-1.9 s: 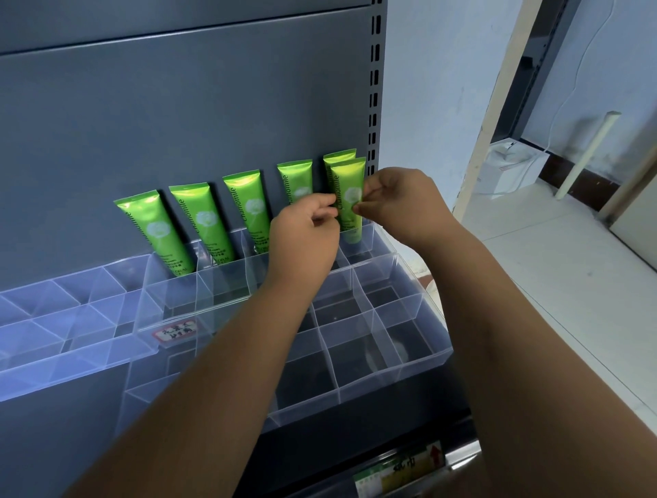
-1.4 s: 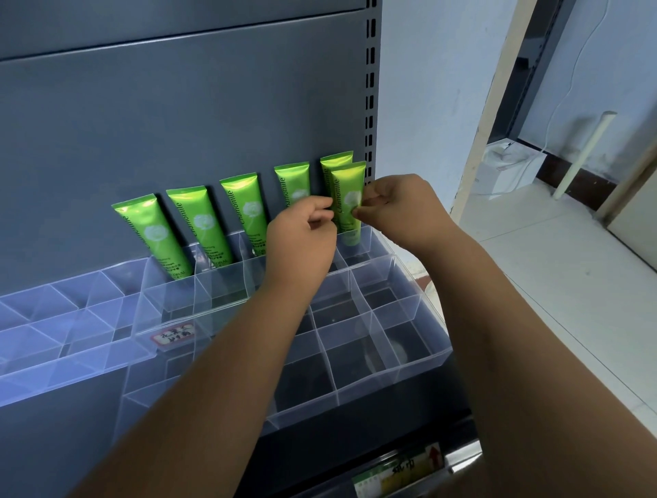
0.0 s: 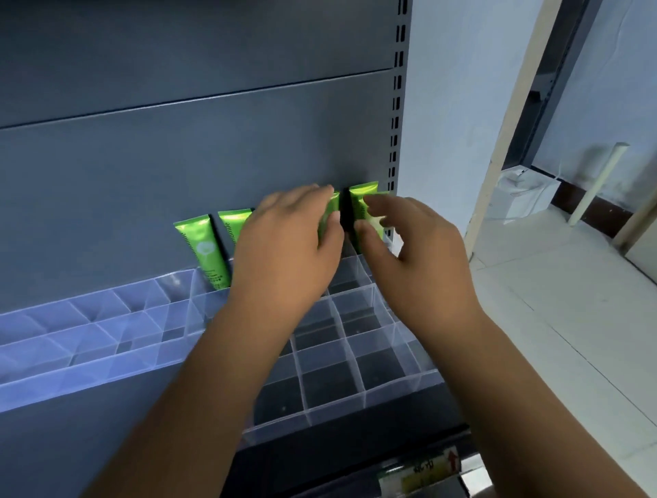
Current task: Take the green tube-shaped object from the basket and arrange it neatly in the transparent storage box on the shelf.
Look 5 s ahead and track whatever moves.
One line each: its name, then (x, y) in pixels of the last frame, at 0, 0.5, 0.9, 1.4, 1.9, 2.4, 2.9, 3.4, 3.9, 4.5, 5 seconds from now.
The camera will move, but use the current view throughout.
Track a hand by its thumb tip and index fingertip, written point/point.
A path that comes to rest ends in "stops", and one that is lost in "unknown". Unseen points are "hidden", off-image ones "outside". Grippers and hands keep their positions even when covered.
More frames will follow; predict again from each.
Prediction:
left hand: (332, 211)/(327, 191) outside unknown
right hand: (364, 216)/(365, 196) outside unknown

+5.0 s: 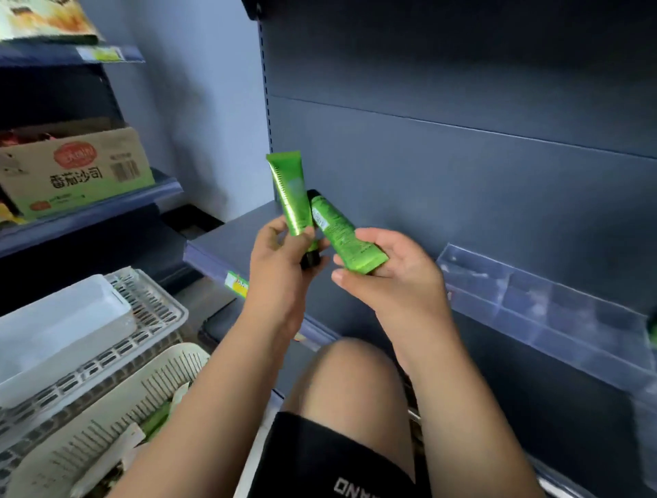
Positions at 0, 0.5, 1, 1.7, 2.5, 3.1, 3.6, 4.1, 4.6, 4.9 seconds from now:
green tube with black cap: (295, 205) (540, 214) outside outside outside outside outside outside outside outside
green tube with black cap: (342, 234) (611, 268) outside outside outside outside outside outside outside outside
left hand: (312, 232)/(306, 220) (560, 258)/(544, 239) outside outside outside outside outside outside outside outside
right hand: (334, 274)/(354, 235) (600, 306)/(601, 262) outside outside outside outside outside outside outside outside

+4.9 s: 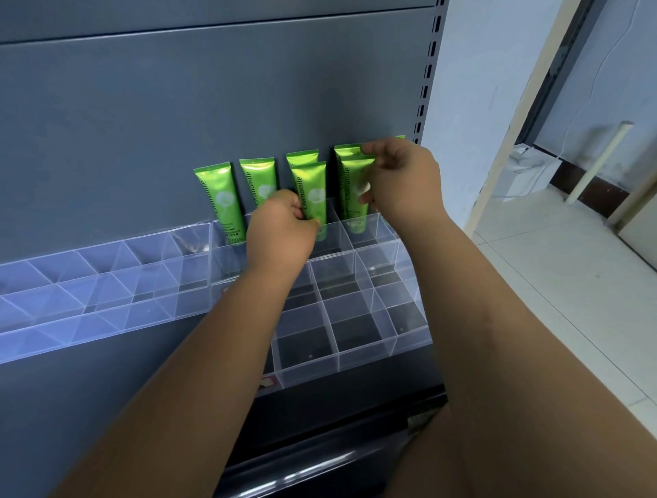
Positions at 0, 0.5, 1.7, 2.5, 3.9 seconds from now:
green tube with black cap: (312, 196) (315, 196) (311, 196) (300, 168) hidden
green tube with black cap: (356, 191) (356, 194) (357, 197) (352, 169) hidden
left hand: (311, 223)/(304, 213) (312, 222)/(306, 210) (308, 220)/(303, 211) (245, 178)/(221, 191) unknown
right hand: (383, 178)/(362, 154) (368, 164)/(348, 147) (363, 156)/(341, 145) (278, 187)/(288, 184) unknown

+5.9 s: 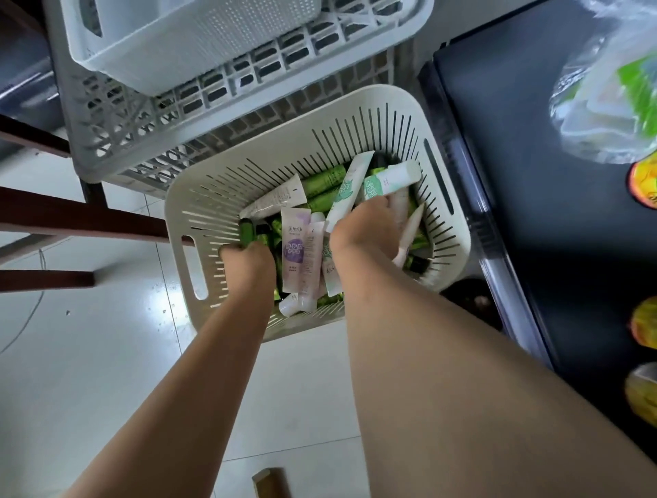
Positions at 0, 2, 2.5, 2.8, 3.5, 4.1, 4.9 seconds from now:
green tube with black cap: (246, 234) (299, 205) (288, 198) (281, 163) (390, 124) hidden hidden
green tube with black cap: hidden (390, 192) (408, 194) (363, 182) (473, 154) hidden hidden
left hand: (252, 245)/(248, 246) (286, 201)/(289, 209) (262, 192)/(243, 195) (247, 174)/(245, 187) (372, 243)/(427, 178) unknown
right hand: (349, 215)/(378, 205) (390, 204)/(387, 207) (415, 198)/(402, 217) (378, 175)/(368, 213) (483, 143)/(459, 210) unknown

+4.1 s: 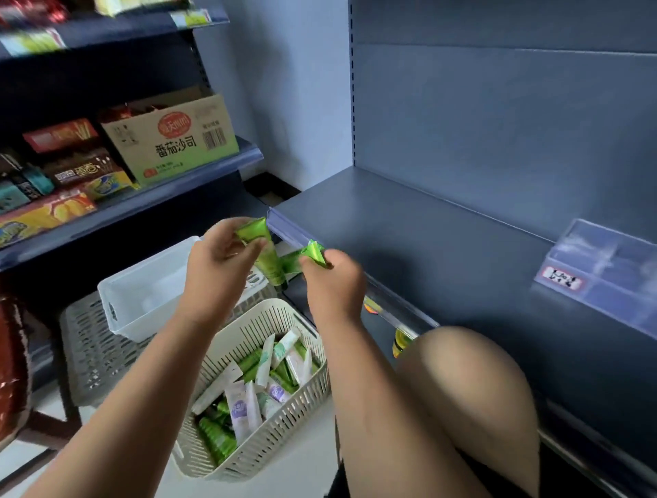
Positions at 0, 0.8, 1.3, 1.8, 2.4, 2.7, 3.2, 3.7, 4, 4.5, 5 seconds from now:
green tube with black cap: (264, 252) outside outside outside outside outside outside outside outside outside outside
green tube with black cap: (303, 258) outside hidden hidden outside outside outside outside outside outside outside
left hand: (264, 241)/(261, 226) outside unknown
right hand: (305, 260)/(320, 279) outside unknown

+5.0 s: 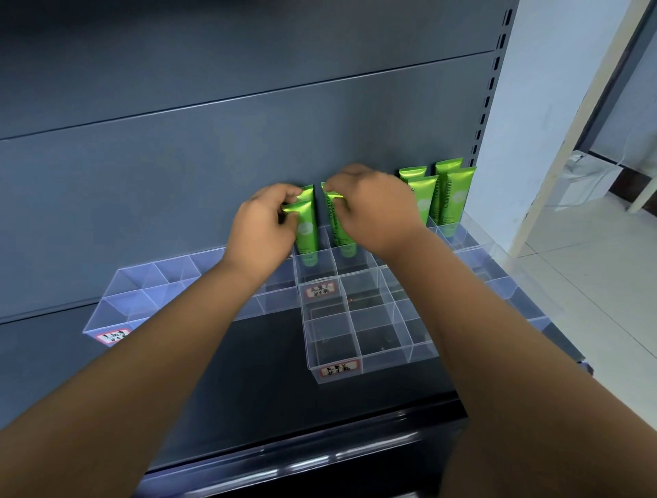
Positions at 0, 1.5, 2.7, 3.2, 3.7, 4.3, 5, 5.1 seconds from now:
left hand: (287, 220)/(300, 197) outside outside outside outside outside outside outside
right hand: (343, 197)/(332, 190) outside outside outside outside outside outside outside

